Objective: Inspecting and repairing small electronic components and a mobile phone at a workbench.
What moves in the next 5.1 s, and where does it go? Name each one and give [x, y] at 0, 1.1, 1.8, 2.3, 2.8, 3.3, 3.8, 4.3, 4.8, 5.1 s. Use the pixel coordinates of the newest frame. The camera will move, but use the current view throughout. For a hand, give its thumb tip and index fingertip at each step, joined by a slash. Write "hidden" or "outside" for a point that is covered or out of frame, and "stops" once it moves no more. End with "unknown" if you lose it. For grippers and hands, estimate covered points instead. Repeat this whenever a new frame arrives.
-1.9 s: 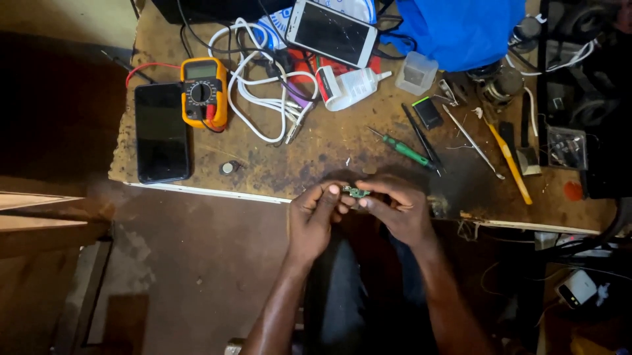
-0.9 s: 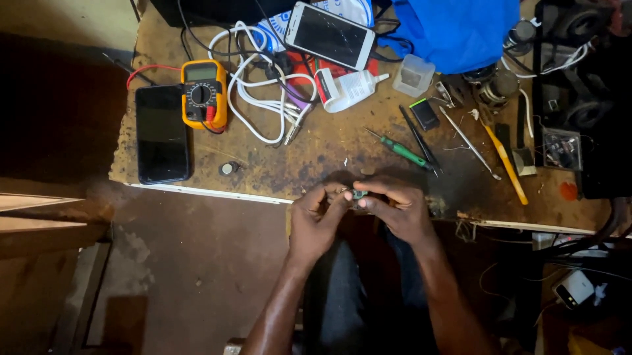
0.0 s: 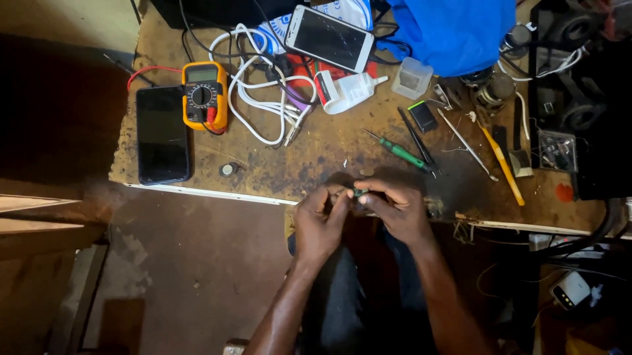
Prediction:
small green circuit board with thin wires: [357, 193] [360, 184] [501, 213] outside outside outside outside outside [613, 212] [609, 213]
left hand: [346, 193]/[346, 196] [341, 192]/[346, 183] [341, 201]/[346, 195] [365, 226]/[365, 217] [355, 217]/[358, 209] [356, 215]/[359, 208] [357, 213]/[360, 206] stops
right hand: [361, 198]/[359, 185] [361, 196]/[363, 178] [504, 229]/[515, 213] outside outside outside outside outside [628, 221]/outside [614, 227]/outside

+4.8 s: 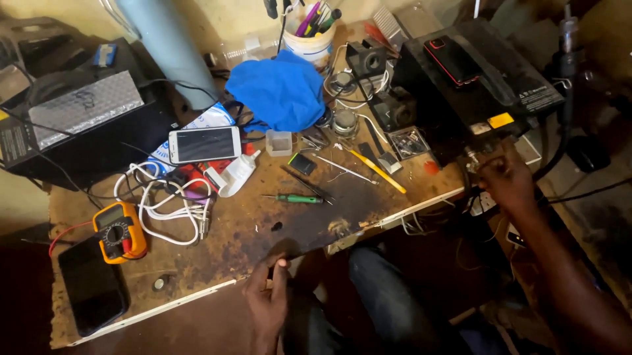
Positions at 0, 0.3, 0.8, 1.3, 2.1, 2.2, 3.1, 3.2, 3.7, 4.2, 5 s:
small green circuit board with thin wires: [473, 165] [463, 169] [262, 239] [262, 246] [261, 246] [262, 245] [263, 247] [263, 247] [264, 246] [263, 245] [270, 245]
left hand: [280, 263]/[284, 255] [281, 262]/[284, 254] [263, 262]/[248, 245] [257, 257]/[252, 248] [259, 258]/[252, 248] [258, 258]/[252, 248] [257, 257]/[252, 249] [259, 257]/[254, 249] [258, 258]/[252, 250] [256, 255]/[253, 246] [264, 256]/[256, 245]
right hand: [483, 167]/[505, 139] [472, 177]/[474, 160] [269, 239]/[264, 232] [270, 251]/[261, 237] [267, 247]/[257, 233] [268, 249]/[261, 235] [273, 250]/[269, 240] [271, 250]/[266, 241] [272, 248]/[267, 239] [273, 247]/[266, 234] [278, 234]/[279, 238]

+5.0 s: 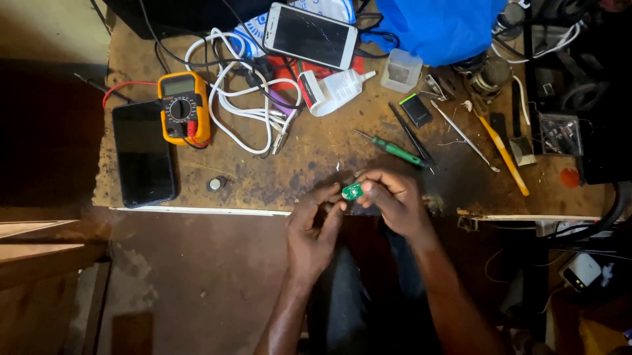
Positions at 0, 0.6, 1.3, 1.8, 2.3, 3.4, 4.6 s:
left hand: [343, 203]/[338, 187] [350, 208]/[340, 184] [350, 208]/[341, 185] [348, 205]/[339, 184] [347, 205]/[336, 184] [356, 210]/[345, 191] [348, 210]/[341, 187]
right hand: [363, 184]/[358, 187] [360, 184]/[354, 189] [354, 191]/[354, 185] [354, 188]/[356, 182] [352, 189]/[353, 178] [352, 187]/[347, 194] [370, 181]/[364, 193]

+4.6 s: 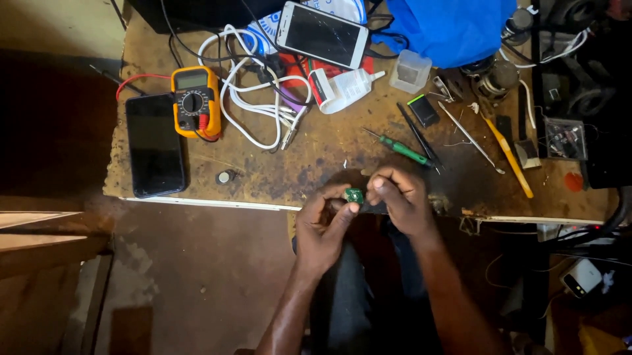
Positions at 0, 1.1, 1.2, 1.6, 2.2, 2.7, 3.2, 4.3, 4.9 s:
left hand: [354, 206]/[347, 183] [341, 195]/[345, 195] [341, 196]/[344, 197] [342, 198]/[342, 204] [337, 196]/[341, 202] [335, 195]/[339, 202] [334, 195]/[340, 201] [336, 196]/[342, 200] [338, 202]/[344, 199]
right hand: [376, 178]/[370, 190] [357, 197]/[355, 196] [359, 196]/[357, 199] [358, 200]/[357, 192] [353, 200]/[353, 195] [352, 199]/[350, 195] [350, 202]/[349, 197] [358, 196]/[355, 192] [361, 191]/[359, 188]

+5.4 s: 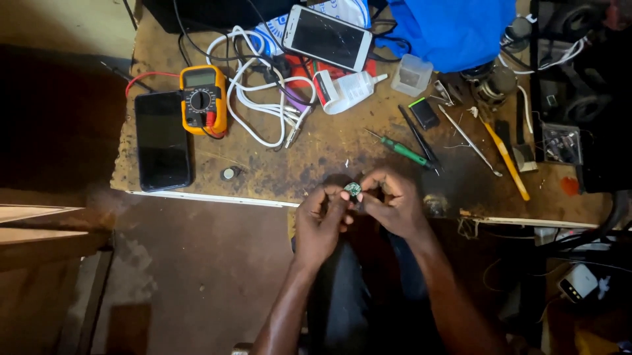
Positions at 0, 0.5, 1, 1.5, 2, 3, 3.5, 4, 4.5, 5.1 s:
small green circuit board with thin wires: [353, 189] [353, 189] [353, 187] [352, 187] [353, 188] [350, 190] [340, 187] [343, 188] stops
left hand: [344, 195]/[348, 196] [344, 193]/[349, 196] [342, 196]/[347, 194] [344, 196]/[350, 199] [352, 196]/[357, 197] [331, 190]/[335, 192] [327, 190]/[330, 194] [334, 190]/[335, 192] [338, 188]/[339, 194] [333, 185]/[334, 189]
right hand: [363, 196]/[363, 186] [364, 190]/[361, 180] [354, 196]/[358, 180] [351, 195]/[354, 174] [360, 183]/[349, 179] [377, 173]/[384, 199] [356, 175]/[360, 194] [357, 176]/[365, 196] [358, 174]/[366, 194] [361, 176]/[371, 196]

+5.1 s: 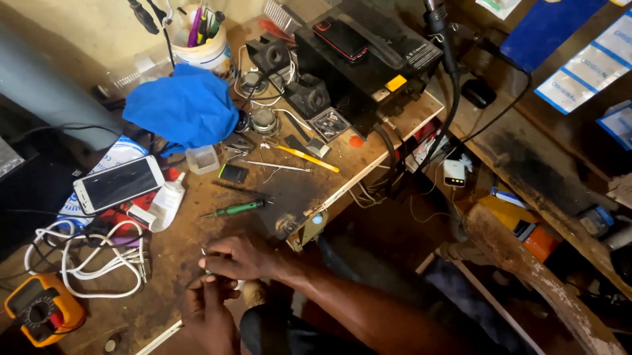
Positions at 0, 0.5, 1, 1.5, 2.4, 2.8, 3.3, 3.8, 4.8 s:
small green circuit board with thin wires: [208, 272] [200, 276] [200, 276] [198, 273] [199, 268] [199, 263] [202, 260] [199, 258] [198, 256]
left hand: [207, 277]/[213, 278] [200, 283]/[205, 284] [200, 279]/[206, 286] [197, 283]/[203, 280] [198, 283]/[200, 283] [211, 287]/[206, 280] [196, 294]/[192, 286] [205, 289]/[204, 278] [209, 279]/[207, 272]
right hand: [201, 261]/[229, 264] [201, 265]/[223, 269] [202, 266]/[222, 272] [204, 268]/[219, 272] [206, 260]/[205, 265] [205, 258]/[210, 262] [206, 257]/[218, 263] [200, 253]/[215, 258] [203, 252]/[214, 256]

